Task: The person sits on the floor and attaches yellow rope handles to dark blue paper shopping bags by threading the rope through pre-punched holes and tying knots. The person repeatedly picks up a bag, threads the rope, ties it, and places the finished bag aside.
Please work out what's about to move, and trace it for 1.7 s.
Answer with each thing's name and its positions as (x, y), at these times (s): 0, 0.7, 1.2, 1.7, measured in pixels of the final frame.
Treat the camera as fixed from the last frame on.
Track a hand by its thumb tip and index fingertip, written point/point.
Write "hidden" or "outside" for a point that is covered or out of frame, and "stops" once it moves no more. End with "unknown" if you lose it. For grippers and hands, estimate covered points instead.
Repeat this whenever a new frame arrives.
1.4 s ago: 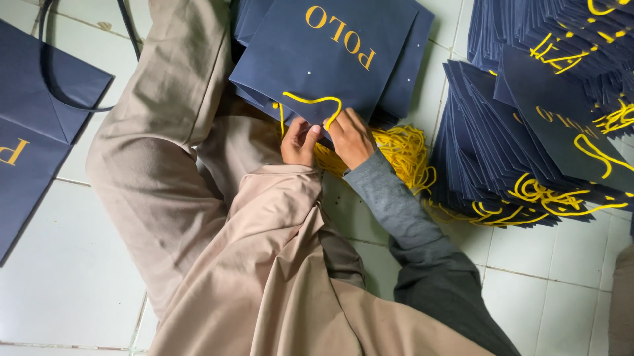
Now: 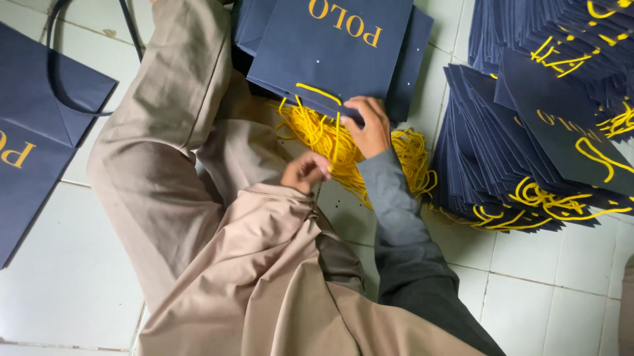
dark blue POLO paper bag: (332, 47) (324, 52) (323, 59) (321, 61)
yellow rope handle: (325, 96) (320, 104) (313, 111) (310, 114)
left hand: (327, 168)/(329, 166) (314, 140)/(313, 135) (310, 136)/(310, 137) (304, 133)/(301, 129)
right hand: (342, 118)/(345, 106) (326, 151)/(326, 147) (317, 128)/(321, 126) (311, 137)/(312, 133)

